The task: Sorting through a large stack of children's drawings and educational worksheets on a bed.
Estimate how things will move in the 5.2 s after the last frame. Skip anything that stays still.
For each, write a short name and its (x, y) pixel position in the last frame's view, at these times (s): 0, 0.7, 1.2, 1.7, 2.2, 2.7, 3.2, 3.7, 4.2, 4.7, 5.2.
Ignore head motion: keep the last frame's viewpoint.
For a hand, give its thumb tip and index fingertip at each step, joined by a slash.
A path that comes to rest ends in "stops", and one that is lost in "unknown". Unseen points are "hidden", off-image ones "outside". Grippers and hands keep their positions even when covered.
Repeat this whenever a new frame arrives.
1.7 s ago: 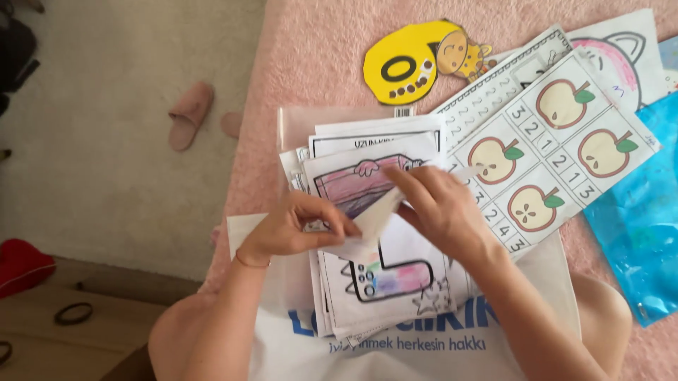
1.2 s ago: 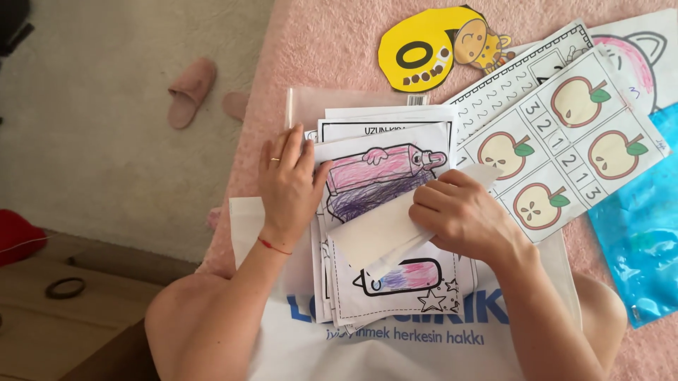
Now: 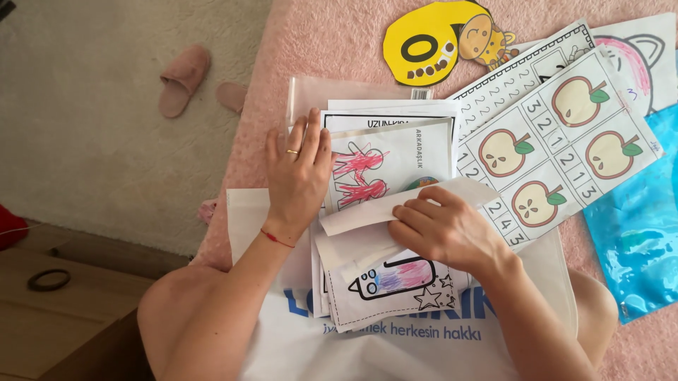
leaf pattern worksheet: hidden hidden (390, 174) (387, 181) (349, 151) outside (448, 31) stops
bunch of sheets with rainbow numeral drawing: (394, 259) (393, 261) (395, 261) (393, 260) (404, 266) (406, 269) (405, 263) (402, 272) (398, 272) (406, 267) (406, 269)
red figures coloring page: (387, 169) (385, 171) (379, 186) hidden hidden hidden hidden hidden hidden hidden hidden
red paintbrush coloring page: hidden hidden hidden hidden (512, 197) (512, 197) (512, 197) (512, 197) (439, 202) (406, 245) (399, 235)
left hand: (331, 152)/(323, 133) (331, 159)/(320, 139) (334, 169)/(330, 165) (338, 152)/(329, 133) (220, 74)/(227, 65) (283, 28)/(281, 23) (326, 151)/(324, 133) (321, 161)/(317, 139) (329, 156)/(330, 146) (351, 228)/(362, 214) (330, 169)/(321, 147)
right hand: (407, 227)/(405, 223) (405, 218)/(376, 196) (411, 211)/(395, 198) (401, 222)/(374, 200) (406, 226)/(391, 213) (402, 222)/(395, 215) (404, 220)/(397, 209) (403, 223)/(394, 213) (405, 223)/(393, 212) (439, 231)/(426, 224) (417, 244)/(400, 227)

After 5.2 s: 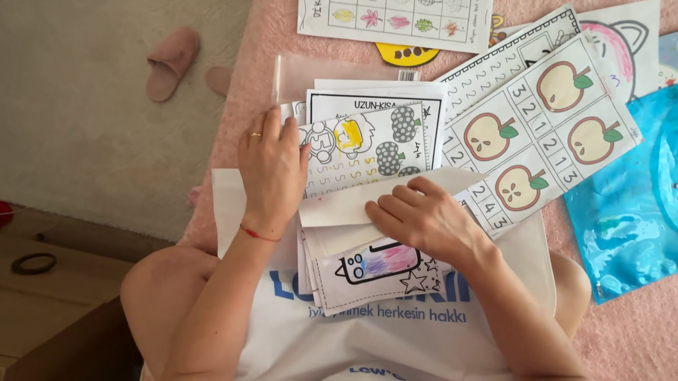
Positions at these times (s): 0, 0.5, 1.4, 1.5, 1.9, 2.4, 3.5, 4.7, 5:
UZUN-KISA picture worksheet: (375, 105) (375, 105) (378, 162) (381, 164) (355, 114) outside outside stops
bunch of sheets with rainbow numeral drawing: (379, 246) (379, 249) (376, 261) (383, 261) (392, 254) (400, 248) (380, 237) stops
number five tracing worksheet: (360, 157) (364, 182) hidden hidden hidden hidden hidden hidden hidden
blue scribbled sheet: hidden hidden hidden hidden hidden (368, 161) (375, 182) hidden hidden
left hand: (307, 147)/(296, 124) (323, 182)/(325, 175) (329, 122)/(327, 111) (326, 152)/(332, 133) (239, 54)/(252, 51) outside (356, 173)/(361, 161) (293, 147)/(298, 139) (291, 145)/(298, 141)
right hand: (391, 221)/(374, 205) (392, 195)/(389, 191) (380, 228)/(385, 229) (383, 230)/(385, 229) (389, 226)/(397, 227) (389, 210)/(401, 214) (407, 192)/(413, 194) (398, 208)/(397, 204) (396, 207)/(395, 202)

